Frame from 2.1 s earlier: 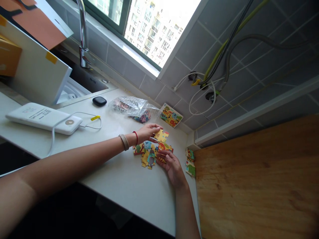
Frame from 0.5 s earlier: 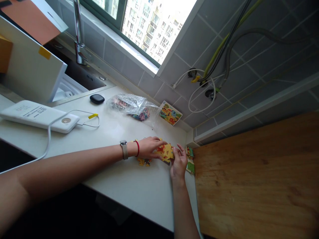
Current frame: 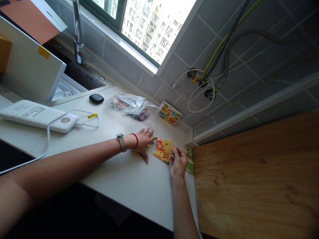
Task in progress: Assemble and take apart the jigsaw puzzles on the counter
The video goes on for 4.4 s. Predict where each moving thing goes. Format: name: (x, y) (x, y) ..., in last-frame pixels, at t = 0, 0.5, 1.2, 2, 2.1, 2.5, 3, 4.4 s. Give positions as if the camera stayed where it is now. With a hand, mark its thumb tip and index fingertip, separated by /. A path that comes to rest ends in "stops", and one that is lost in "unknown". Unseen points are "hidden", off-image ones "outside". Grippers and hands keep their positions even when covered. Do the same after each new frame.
orange lion puzzle section: (161, 152) (161, 152) (164, 153) (162, 161) stops
yellow giraffe puzzle piece: (167, 145) (169, 143) (177, 142) (170, 146) stops
puzzle piece with dark toucan: (150, 143) (150, 138) (148, 132) stops
yellow puzzle piece with grey animal: (138, 153) (135, 146) hidden hidden hidden hidden hidden hidden
left hand: (146, 164)/(157, 139) (148, 142)/(154, 138) (155, 156)/(161, 152) (154, 165)/(157, 163) stops
right hand: (174, 147)/(175, 147) (173, 148)/(175, 146) (178, 148)/(180, 148) (172, 148)/(173, 148) (172, 149)/(173, 149) (172, 150)/(172, 149) (171, 152)/(168, 149) (173, 154)/(169, 149)

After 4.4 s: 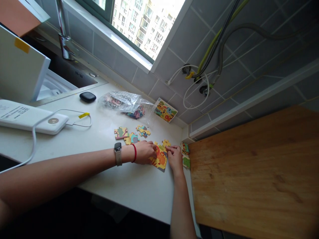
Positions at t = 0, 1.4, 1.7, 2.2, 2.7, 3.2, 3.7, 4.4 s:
yellow giraffe puzzle piece: (166, 144) (166, 144) (166, 144) (167, 144) (155, 147) (149, 142) stops
left hand: (151, 163)/(155, 159) (151, 162)/(155, 159) (151, 162)/(155, 159) (147, 162)/(163, 145) (148, 155)/(160, 144) (146, 147)/(151, 142) stops
right hand: (170, 151)/(165, 146) (170, 148)/(171, 145) (169, 147)/(169, 144) (169, 145)/(172, 141) (162, 146)/(163, 144) (162, 146)/(161, 145) stops

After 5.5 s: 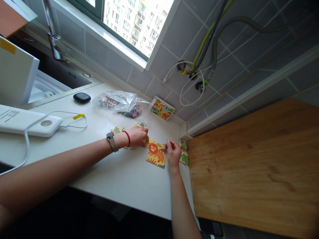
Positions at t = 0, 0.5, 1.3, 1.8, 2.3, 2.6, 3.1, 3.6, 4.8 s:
puzzle piece with dark toucan: (141, 125) (141, 125) (147, 129) (156, 137) (170, 144) (179, 149) (181, 149) stops
left hand: (144, 146)/(147, 143) (145, 146)/(149, 143) (141, 130)/(142, 121) (146, 138)/(151, 130) (151, 144)/(158, 144) (156, 145)/(160, 141) stops
right hand: (168, 141)/(167, 142) (171, 141)/(170, 141) (169, 141)/(167, 142) (170, 141)/(167, 142) (168, 141)/(165, 142) (165, 143)/(162, 140) (162, 145)/(162, 137) (165, 145)/(166, 142) (166, 144)/(162, 142)

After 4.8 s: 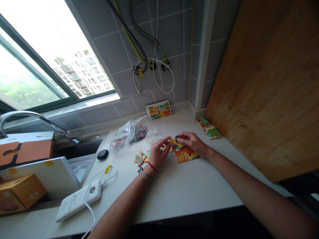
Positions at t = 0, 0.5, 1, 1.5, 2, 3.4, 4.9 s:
orange lion puzzle section: (185, 153) (185, 153) (185, 153) (185, 153) (185, 153) (186, 145) (189, 147)
puzzle piece with dark toucan: (174, 141) (174, 142) (168, 144) (168, 143) (161, 142) (165, 143) (166, 146)
left hand: (171, 144)/(171, 138) (170, 143)/(171, 138) (167, 144)/(168, 141) (166, 144)/(167, 141) (157, 140)/(159, 138) (167, 147)/(168, 142) (169, 150)/(169, 142)
right hand: (177, 140)/(175, 139) (177, 140)/(174, 137) (181, 132)/(181, 132) (181, 133)/(181, 133) (180, 133)/(180, 134) (178, 154)/(174, 142) (181, 152)/(176, 145)

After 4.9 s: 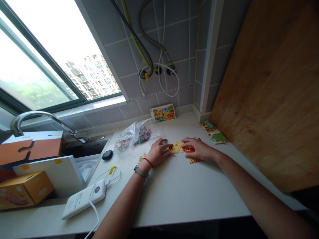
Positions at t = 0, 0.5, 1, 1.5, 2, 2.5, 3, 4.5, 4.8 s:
orange lion puzzle section: (193, 151) (192, 153) (186, 155) (173, 164) stops
puzzle piece with dark toucan: (170, 149) (170, 151) (170, 158) (170, 158) (170, 158) (170, 158) (170, 158) (175, 152) (171, 149)
blue elephant puzzle piece: hidden hidden hidden (160, 145) (160, 144) (160, 144) (163, 144) (181, 146) (180, 148)
left hand: (173, 153)/(172, 145) (175, 160)/(174, 147) (169, 154)/(166, 141) (162, 148)/(162, 141) (160, 148)/(157, 131) (160, 145)/(159, 130) (162, 142)/(159, 133) (177, 155)/(177, 152) (175, 152)/(173, 149)
right hand: (185, 156)/(180, 148) (185, 154)/(181, 147) (185, 151)/(182, 145) (184, 148)/(183, 145) (181, 147)/(181, 146) (181, 147)/(180, 147) (181, 147)/(180, 147) (182, 141)/(182, 138) (181, 143)/(182, 141)

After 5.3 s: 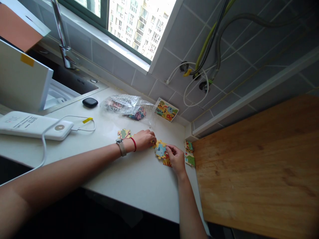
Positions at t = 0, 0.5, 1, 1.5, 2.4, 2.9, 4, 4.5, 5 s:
blue elephant puzzle piece: (160, 150) (157, 155) (157, 155) (157, 155) (157, 154) (154, 153) (149, 156) (148, 155) (148, 153)
left hand: (153, 144)/(155, 144) (152, 140)/(155, 142) (151, 112)/(150, 126) (155, 130)/(149, 135) (152, 116)/(150, 126) (155, 132)/(150, 137) (187, 149)/(187, 144) (188, 150)/(189, 141) (189, 146)/(187, 139)
right hand: (166, 147)/(164, 146) (180, 144)/(177, 145) (171, 145)/(169, 146) (160, 152)/(162, 145) (154, 162)/(158, 152) (149, 161)/(154, 150) (145, 156)/(148, 148) stops

